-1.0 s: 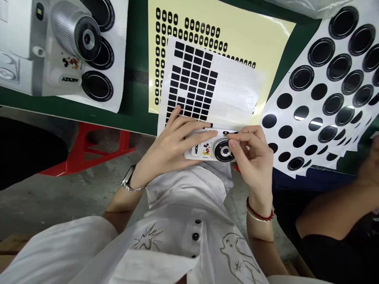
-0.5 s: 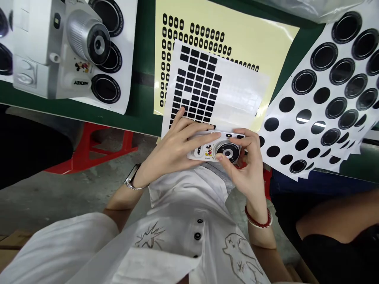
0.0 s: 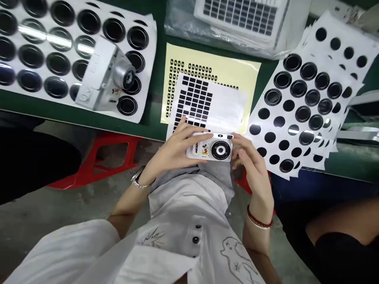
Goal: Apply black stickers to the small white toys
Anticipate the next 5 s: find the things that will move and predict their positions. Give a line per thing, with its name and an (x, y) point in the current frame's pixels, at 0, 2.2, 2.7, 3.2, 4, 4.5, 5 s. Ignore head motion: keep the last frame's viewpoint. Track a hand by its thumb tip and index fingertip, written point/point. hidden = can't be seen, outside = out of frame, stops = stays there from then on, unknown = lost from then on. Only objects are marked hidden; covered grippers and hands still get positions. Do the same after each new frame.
white Mickey toy camera: (210, 148) outside outside outside outside hidden hidden
white Mickey toy camera: (105, 77) (105, 77) (41, 51) (36, 42) (53, 54) stops
left hand: (208, 160)/(215, 136) (59, 81)/(47, 56) (36, 58)/(24, 47) (78, 78)/(44, 55) (203, 164)/(199, 128) (204, 160)/(205, 130) (202, 158)/(205, 133)

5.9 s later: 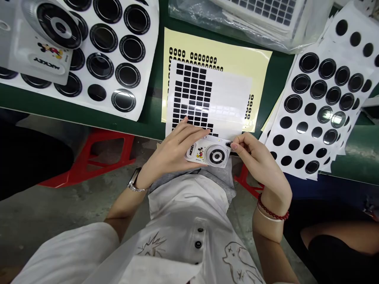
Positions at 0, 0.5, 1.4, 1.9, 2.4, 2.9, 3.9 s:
white Mickey toy camera: (208, 151) (208, 152) (208, 151) (207, 153) (205, 152) (202, 151) (221, 154)
white sheet of black rectangular stickers: (207, 103) (207, 103) (207, 103) (207, 103) (207, 103) (198, 104) (199, 109)
yellow sheet of black oval stickers: (213, 82) (213, 82) (213, 82) (213, 82) (213, 82) (212, 85) (218, 92)
left hand: (209, 162)/(213, 131) (208, 161)/(214, 130) (209, 161)/(213, 129) (208, 161)/(212, 129) (206, 163)/(209, 128) (202, 163)/(205, 129) (222, 164)/(224, 133)
right hand: (232, 142)/(235, 152) (232, 141)/(234, 150) (227, 141)/(232, 142) (224, 139)/(229, 143) (255, 116)/(254, 112) (249, 105)/(247, 107) (251, 124)/(252, 130)

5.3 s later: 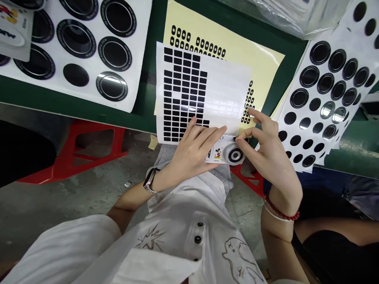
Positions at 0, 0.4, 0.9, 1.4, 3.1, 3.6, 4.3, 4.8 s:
white Mickey toy camera: (226, 151) (226, 152) (225, 153) (225, 152) (230, 148) (237, 142) stops
left hand: (227, 158)/(227, 128) (227, 161)/(229, 127) (224, 161)/(230, 127) (223, 159)/(231, 126) (225, 150)/(243, 122) (234, 147)/(238, 118) (236, 148)/(234, 117) (234, 147)/(234, 117)
right hand: (238, 140)/(239, 144) (243, 143)/(239, 140) (244, 144)/(236, 144) (241, 142)/(234, 142) (264, 134)/(263, 134) (254, 128)/(256, 127) (250, 127)/(257, 129) (248, 126)/(255, 130)

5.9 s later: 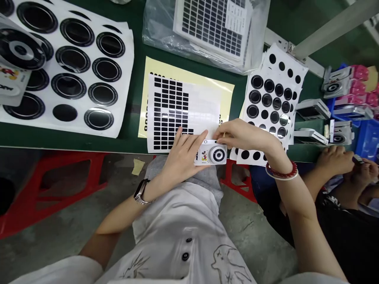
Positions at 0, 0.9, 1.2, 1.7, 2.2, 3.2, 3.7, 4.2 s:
black ring sticker: (253, 111) (254, 112) (236, 146) (220, 156) stops
right hand: (221, 138)/(218, 144) (255, 111)/(261, 113) (243, 141)/(243, 151) (225, 152)/(227, 161) (225, 151)/(227, 159) (222, 160)/(219, 149) (214, 148)/(219, 151) (215, 161)/(218, 150)

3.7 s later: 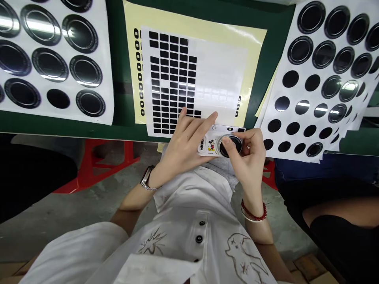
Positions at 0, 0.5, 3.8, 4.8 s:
white Mickey toy camera: (221, 141) (221, 142) outside outside
white Mickey toy camera: hidden hidden (228, 156) (191, 157)
left hand: (222, 150)/(221, 112) (222, 152)/(221, 110) (228, 263)/(218, 190) (193, 166)/(193, 144)
right hand: (224, 137)/(232, 140) (224, 153)/(231, 139) (246, 130)/(231, 132) (219, 132)/(222, 138)

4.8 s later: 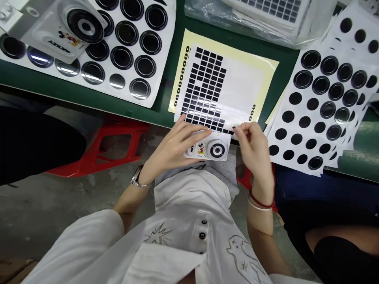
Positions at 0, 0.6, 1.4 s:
white Mickey toy camera: (208, 146) (223, 144) (223, 144)
left hand: (208, 155)/(215, 131) (220, 150)/(232, 130) (219, 152)/(231, 128)
right hand: (237, 127)/(237, 134) (244, 135)/(250, 145) (244, 134)/(246, 141)

